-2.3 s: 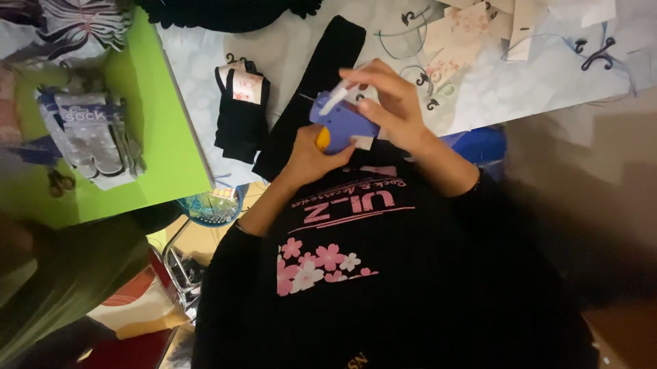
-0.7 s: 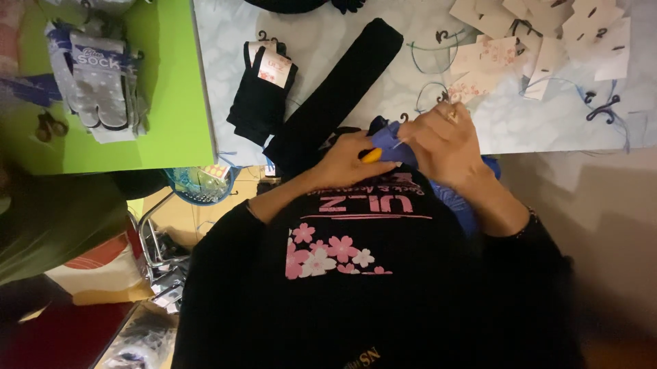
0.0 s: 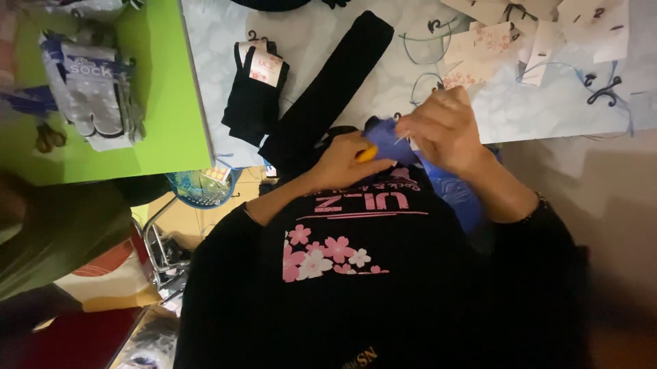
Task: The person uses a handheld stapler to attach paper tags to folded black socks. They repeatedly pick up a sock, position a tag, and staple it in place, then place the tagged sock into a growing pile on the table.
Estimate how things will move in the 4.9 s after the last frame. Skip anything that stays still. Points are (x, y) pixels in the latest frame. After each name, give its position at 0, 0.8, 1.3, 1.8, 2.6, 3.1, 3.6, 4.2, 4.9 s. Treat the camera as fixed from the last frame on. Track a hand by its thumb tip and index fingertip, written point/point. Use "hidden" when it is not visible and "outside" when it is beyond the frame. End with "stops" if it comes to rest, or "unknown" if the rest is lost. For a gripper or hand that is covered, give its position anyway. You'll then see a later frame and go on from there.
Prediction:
blue tagging gun: (390, 141) (379, 132) (378, 141) (378, 141) (425, 96) (391, 110) (379, 117) (372, 104) (383, 38)
white plastic fastener strip: (413, 141) (429, 116) (411, 142) (385, 142) (417, 71) (358, 96) (358, 84) (358, 72) hidden
folded black socks with floral tag: (344, 133) (344, 133) (344, 133) (344, 133) (338, 89) (335, 89) (341, 96) (333, 95) (257, 83)
left hand: (387, 157)/(361, 162) (385, 156)/(374, 136) (386, 159)/(377, 141) (386, 160)/(378, 138) (336, 95)/(321, 90) (335, 90)/(323, 75) (358, 106)/(335, 70) (350, 108)/(347, 86) (254, 76)/(234, 52)
right hand: (419, 116)/(407, 118) (427, 116)/(428, 106) (406, 127)/(419, 133) (384, 133)/(382, 131) (390, 113)/(391, 96) (369, 110)/(379, 124) (356, 117)/(368, 117) (354, 101)/(355, 118) (388, 39)/(392, 39)

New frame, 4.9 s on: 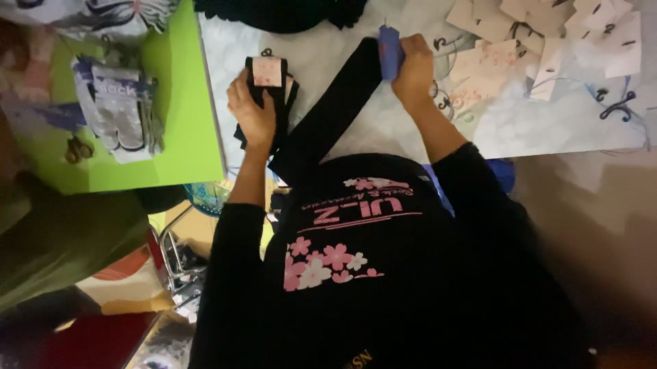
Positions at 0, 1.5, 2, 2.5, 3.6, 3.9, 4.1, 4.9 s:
blue tagging gun: (388, 53) hidden hidden (387, 152) (393, 156) (422, 106) (427, 71) (510, 10)
white plastic fastener strip: hidden hidden hidden (368, 186) (379, 197) (405, 106) hidden hidden
black sock pair: (331, 108) (399, 66) (364, 65) (354, 84) (342, 63) (329, 67) (321, 58) (362, 96)
left hand: (264, 91)/(246, 69) (318, 101)/(324, 81) (313, 95)/(299, 103) (328, 80)/(354, 71) (323, 54)/(312, 32) (313, 57)/(305, 17) (312, 77)/(292, 26) (357, 87)/(355, 85)

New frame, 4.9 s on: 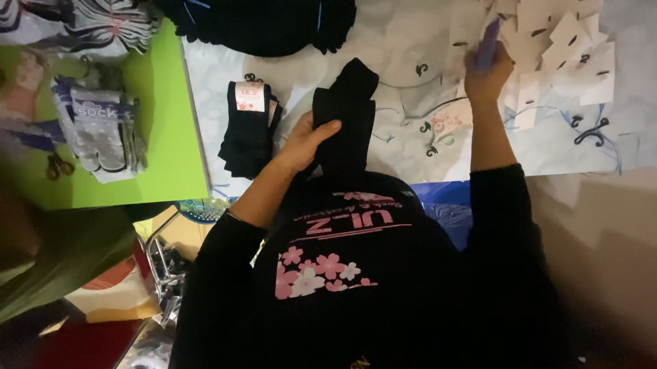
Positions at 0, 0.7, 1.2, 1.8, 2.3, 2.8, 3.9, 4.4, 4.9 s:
blue tagging gun: (489, 44) (394, 65) (434, 65) (389, 153) (390, 150) (406, 139) (367, 153) (351, 156) (351, 147)
white plastic fastener strip: hidden hidden hidden (358, 139) (360, 136) (388, 115) (337, 138) (334, 124) (331, 111)
black sock pair: (344, 128) (339, 136) (336, 142) (340, 153) (340, 162) (348, 167) (322, 149) (307, 149) (305, 152)
floral paper tag: hidden hidden (406, 72) (348, 158) (355, 158) (357, 161) (326, 129) (307, 130) (304, 133)
left hand: (339, 123)/(337, 119) (336, 128)/(333, 120) (332, 135)/(329, 133) (353, 155)/(353, 137) (348, 161)/(340, 140) (345, 162)/(338, 153) (322, 142)/(314, 139) (324, 144)/(316, 135) (327, 148)/(315, 125)
right hand: (477, 42)/(476, 56) (390, 74)/(403, 70) (409, 77)/(408, 73) (357, 165)/(354, 137) (350, 158)/(367, 138) (364, 132)/(373, 130) (342, 155)/(356, 156) (329, 159)/(341, 156) (337, 132)/(340, 153)

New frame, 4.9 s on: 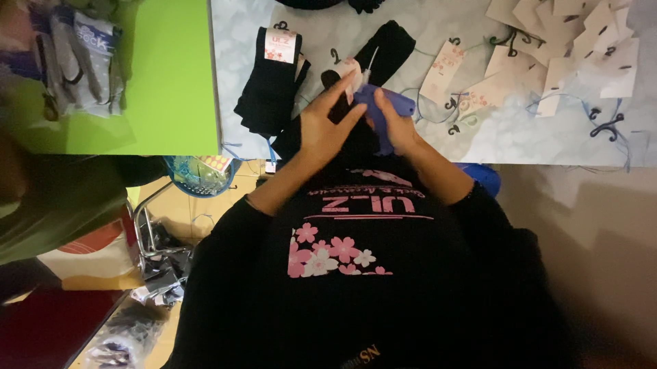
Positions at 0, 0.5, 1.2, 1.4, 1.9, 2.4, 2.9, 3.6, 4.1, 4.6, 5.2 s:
blue tagging gun: (383, 109) (421, 43) (446, 57) (566, 54) (384, 145) (529, 65) (538, 55) (467, 105) (452, 92) (468, 83) (412, 109)
white plastic fastener strip: (368, 68) hidden hidden hidden (358, 139) hidden hidden (412, 97) (428, 76) (442, 59) (380, 90)
black sock pair: (343, 100) (265, 85) stops
floral paper tag: (349, 76) (270, 56) stops
black sock pair: (388, 47) (388, 47) (362, 82) (430, 82) (417, 98) (363, 92) (377, 97) (384, 116) (381, 97) (393, 99) (373, 76)
floral paper tag: hidden hidden hidden hidden hidden hidden hidden (426, 98) (418, 73) (412, 95) (376, 49)
left hand: (364, 101)/(358, 72) (257, 61)/(215, 18) (357, 110)/(344, 65) (342, 138)/(336, 133) (389, 107)/(372, 94) (338, 112)/(347, 94) (368, 100)/(366, 88) (396, 101)/(395, 89) (390, 98)/(388, 86) (392, 101)/(390, 71) (373, 69)/(367, 73)
right hand: (372, 90)/(369, 116) (406, 50)/(416, 48) (413, 68)/(423, 53) (509, 52)/(531, 40) (374, 135)/(381, 127) (519, 76)/(530, 73) (538, 59)/(539, 59) (440, 87)/(448, 80) (410, 86)/(422, 68) (417, 96)/(447, 63) (388, 103)/(403, 105)

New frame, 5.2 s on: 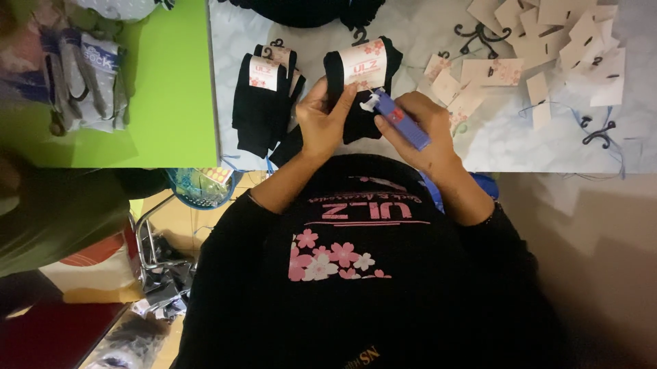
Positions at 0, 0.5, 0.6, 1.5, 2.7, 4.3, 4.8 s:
blue tagging gun: (400, 120) (404, 111) (406, 111) (422, 50) (527, 52) (554, 74) (459, 83)
white plastic fastener strip: (370, 103) (373, 84) (374, 92) hidden hidden hidden (429, 60)
black sock pair: (359, 90) (366, 94) (369, 100) (230, 96) (237, 95) stops
floral paper tag: (363, 65) (376, 64) (374, 65) (229, 62) (240, 69) stops
black sock pair: (289, 144) (289, 144) (289, 144) (289, 144) (433, 74) (409, 93) (386, 105)
floral paper tag: hidden hidden hidden hidden hidden (493, 79) (413, 93)
left hand: (361, 84)/(356, 87) (382, 91)/(378, 73) (378, 92)/(380, 80) (223, 69)/(201, 36) (346, 136)/(335, 124) (397, 97)/(397, 70) (396, 114)/(392, 94)
right hand: (377, 115)/(392, 116) (377, 113)/(392, 117) (376, 107)/(387, 113) (408, 51)/(418, 59) (481, 50)/(494, 37) (511, 57)/(512, 58) (412, 104)/(428, 63)

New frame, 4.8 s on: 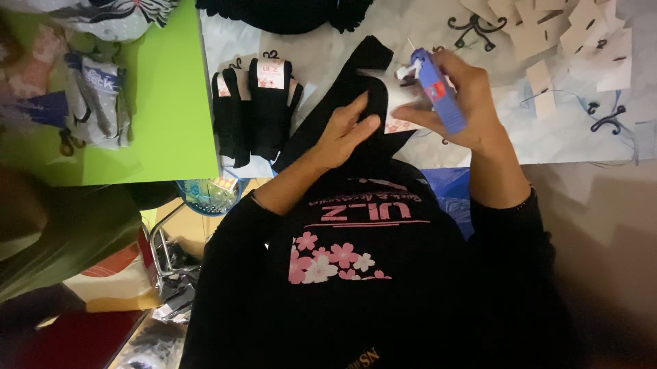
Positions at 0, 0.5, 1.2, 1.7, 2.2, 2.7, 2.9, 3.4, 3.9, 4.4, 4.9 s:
blue tagging gun: (437, 92) (433, 98) (401, 121) (396, 114) (384, 115) (424, 44) (385, 52) (403, 55) (506, 55) (396, 62) (404, 57)
white plastic fastener strip: (407, 72) (389, 87) (369, 104) (369, 86) (369, 72) hidden hidden hidden hidden (378, 43) hidden
black sock pair: (368, 118) (372, 116) (354, 93) (351, 102) (346, 110) (250, 107) (249, 107) (243, 106) stops
floral paper tag: (396, 103) (400, 105) (359, 65) (363, 66) (349, 77) (245, 72) stops
black sock pair: (354, 70) (354, 70) (354, 70) (354, 70) (354, 70) (354, 70) (354, 70) (328, 99) (406, 78) (340, 95) (335, 93)
left hand: (383, 122)/(379, 102) (384, 117)/(371, 81) (349, 90)/(341, 75) (370, 99)/(362, 77) (351, 105)/(357, 92) (231, 80)/(193, 51) (235, 82)/(207, 65) (334, 96)/(326, 60) (331, 136)/(335, 126) (301, 134)/(301, 130) (305, 148)/(298, 134)
right hand: (393, 115)/(406, 74) (384, 116)/(428, 76) (376, 117)/(394, 125) (368, 116)/(384, 118) (369, 96)/(370, 120) (402, 52)/(407, 52) (379, 58)/(392, 58) (380, 70)/(385, 56) (463, 48)/(478, 40) (404, 49)/(406, 52) (386, 69)/(402, 63)

